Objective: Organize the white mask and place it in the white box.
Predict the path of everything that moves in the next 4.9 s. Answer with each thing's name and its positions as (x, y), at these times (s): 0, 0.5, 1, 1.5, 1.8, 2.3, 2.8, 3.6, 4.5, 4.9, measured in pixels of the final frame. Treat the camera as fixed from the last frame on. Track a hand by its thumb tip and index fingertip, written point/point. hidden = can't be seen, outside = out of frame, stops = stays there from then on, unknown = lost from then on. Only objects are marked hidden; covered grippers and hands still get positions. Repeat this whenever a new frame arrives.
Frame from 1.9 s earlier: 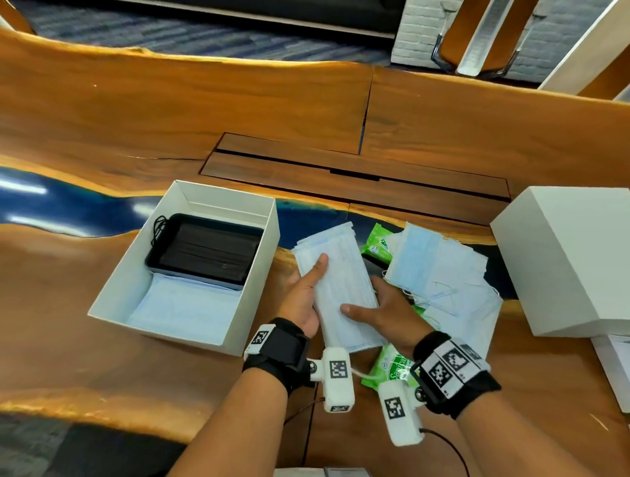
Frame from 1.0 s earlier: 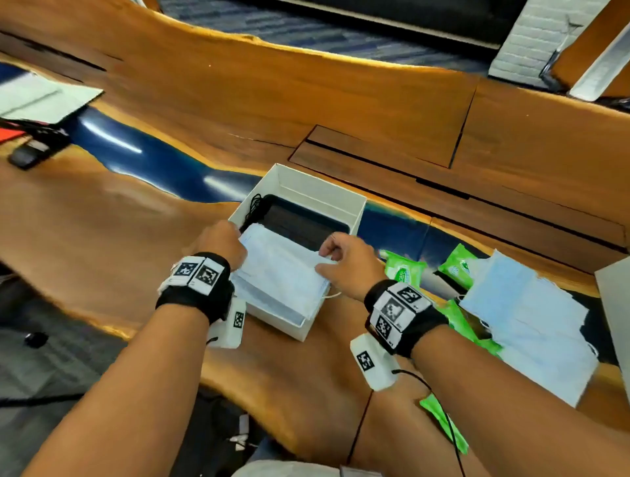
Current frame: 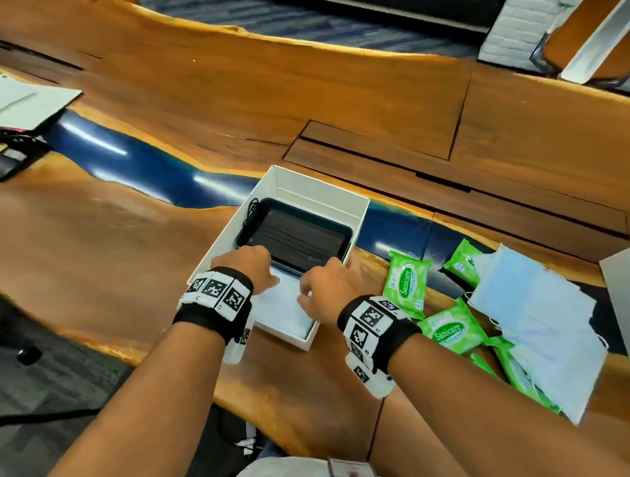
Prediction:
stack of white masks: (282, 305) (245, 294) stops
pile of white masks: (539, 325) (539, 325) (535, 316) (532, 325) (529, 316) (536, 325) (562, 333) (551, 332) (541, 329) (514, 316)
left hand: (277, 277)/(263, 277) (437, 271)/(435, 275) (518, 328)/(504, 312) (539, 324)/(498, 281) (538, 326)/(509, 289) (484, 297)/(482, 301) (517, 307)/(505, 302) (529, 291)/(515, 286) (567, 287)/(544, 298) (530, 290)/(521, 289)
right hand: (298, 291)/(307, 298) (438, 280)/(434, 280) (567, 352)/(578, 350) (576, 346)/(580, 347) (559, 327)/(577, 327) (591, 352)/(600, 340) outside (579, 322)/(582, 316) (567, 318)/(554, 307) (589, 307)/(556, 308)

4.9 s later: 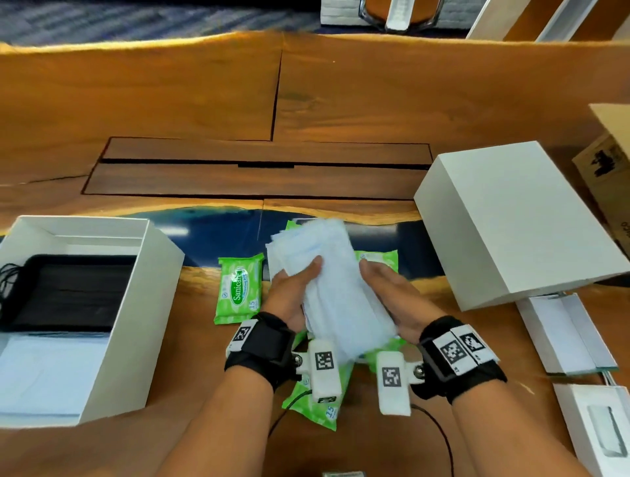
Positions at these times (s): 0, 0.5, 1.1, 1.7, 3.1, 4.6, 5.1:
pile of white masks: (331, 285) (322, 296) (266, 290) (278, 276) (110, 311) outside outside
left hand: (322, 260)/(325, 258) (249, 250)/(265, 254) (273, 277)/(278, 270) (279, 267)/(277, 262) (114, 274)/(97, 259) (46, 357)/(39, 353) (240, 324)/(238, 322)
right hand: (360, 262)/(353, 267) (353, 300)/(350, 283) (298, 314)/(298, 296) (295, 275)/(300, 268) (205, 297)/(205, 283) (29, 377)/(38, 371) (323, 326)/(325, 324)

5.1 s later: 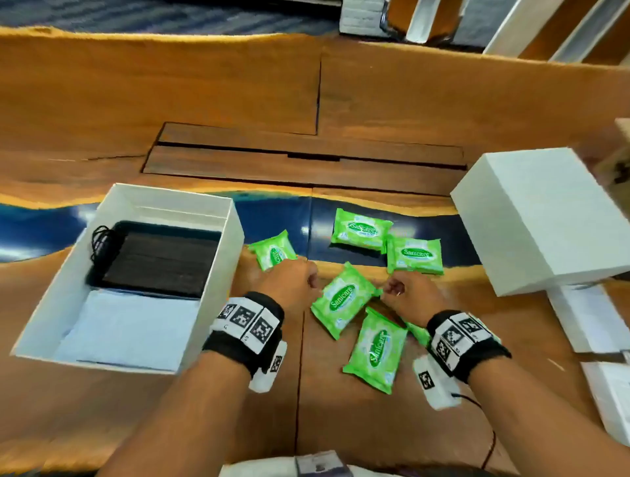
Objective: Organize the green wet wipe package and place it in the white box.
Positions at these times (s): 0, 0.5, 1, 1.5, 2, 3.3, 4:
open white box: (140, 280) (140, 280) (140, 280) (140, 280) (140, 280) (140, 280) (190, 305)
green wet wipe package: (418, 332) (416, 300) (428, 290) (395, 232) (298, 252) (200, 208) (238, 233)
green wet wipe package: (377, 349) (388, 347) (368, 332) (321, 295) (299, 338) (313, 344) (313, 344)
left hand: (319, 290)/(316, 289) (394, 360)/(361, 313) (370, 334)/(365, 316) (313, 301)/(318, 281) (293, 335)/(287, 316) (182, 213)/(176, 198) (214, 231)/(235, 226)
right hand: (385, 299)/(387, 297) (404, 332)/(417, 307) (428, 303)/(428, 286) (390, 210)/(396, 207) (303, 258)/(300, 246) (228, 212)/(219, 203) (252, 239)/(256, 236)

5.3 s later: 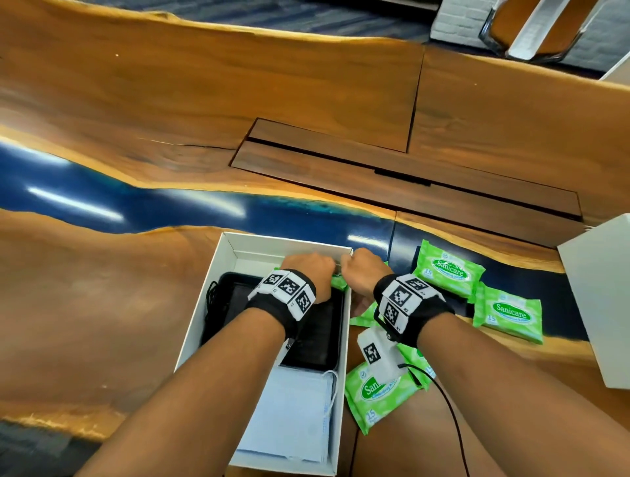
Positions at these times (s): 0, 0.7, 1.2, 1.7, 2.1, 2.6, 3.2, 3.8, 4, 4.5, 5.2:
green wet wipe package: (417, 364) (417, 364) (429, 345) (461, 326) (433, 266) (320, 238) (322, 260) (329, 266) (331, 262) (331, 262) hidden
green wet wipe package: (365, 314) (365, 314) (365, 314) (365, 314) (365, 314) (365, 314) (365, 314) (365, 314) (365, 314) (366, 282) (368, 236)
left hand: (324, 284)/(327, 274) (341, 287)/(348, 273) (421, 322)/(416, 317) (432, 329)/(426, 307) (417, 263)/(418, 247) (294, 238)/(304, 215) (307, 263)/(315, 244) (322, 266)/(328, 260) (323, 254)/(318, 251) (317, 227)/(310, 236) (365, 245)/(354, 228)
right hand: (347, 258)/(347, 274) (364, 253)/(372, 270) (427, 359)/(447, 319) (459, 324)/(460, 314) (441, 274)/(447, 260) (335, 251)/(341, 241) (351, 273)/(350, 264) (349, 273)/(341, 263) (373, 268)/(374, 259) (343, 301)/(385, 269) (363, 240)/(353, 226)

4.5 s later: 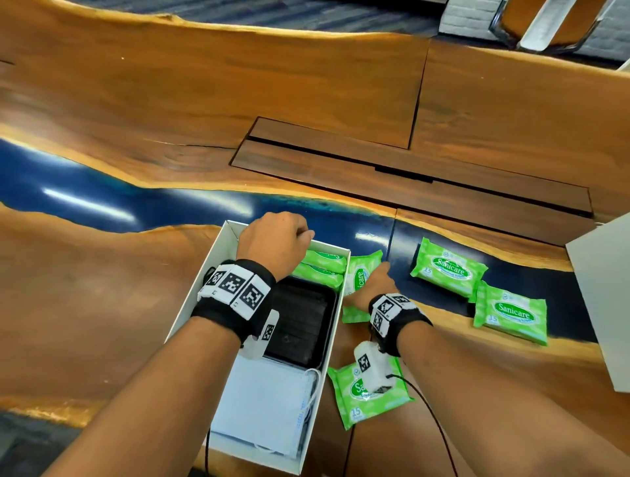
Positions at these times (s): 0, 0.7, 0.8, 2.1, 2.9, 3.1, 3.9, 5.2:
green wet wipe package: (361, 282) (353, 230) (328, 227) (234, 233) (246, 236) (245, 235) (249, 249) hidden
left hand: (310, 227)/(303, 236) (354, 245)/(344, 228) (327, 243)/(320, 219) (212, 246)/(216, 243) (227, 245)/(236, 231) (248, 245)/(238, 229) (242, 243)/(241, 229) (326, 243)/(323, 225)
right hand: (339, 302)/(383, 269) (354, 240)/(344, 226) (327, 240)/(319, 229) (263, 233)/(265, 232) (263, 249)/(273, 235) (262, 243)/(273, 228) (280, 249)/(272, 252) (367, 251)/(362, 254)

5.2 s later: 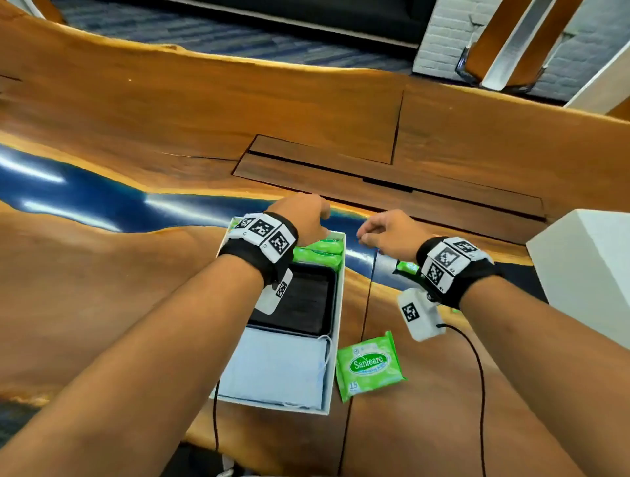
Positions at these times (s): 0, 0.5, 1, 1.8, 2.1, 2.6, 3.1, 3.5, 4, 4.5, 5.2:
green wet wipe package: (369, 365) (369, 365) (394, 379) (367, 244) (298, 218) (251, 228) (252, 235) (253, 239) (249, 238) (260, 238) (260, 238)
left hand: (329, 229)/(325, 215) (399, 305)/(395, 297) (377, 368)/(373, 350) (362, 231)/(367, 224) (281, 215)/(274, 183) (232, 253)/(220, 255) (220, 248)/(233, 235) (227, 250)/(237, 245) (229, 248)/(235, 246) (226, 248)/(230, 238) (270, 265)/(269, 234)
right hand: (363, 236)/(359, 239) (390, 365)/(382, 324) (404, 386)/(401, 359) (376, 248)/(383, 239) (303, 228)/(304, 211) (262, 231)/(259, 210) (280, 231)/(257, 208) (270, 247)/(265, 229) (260, 242)/(256, 237) (262, 259)/(261, 252) (279, 295)/(298, 242)

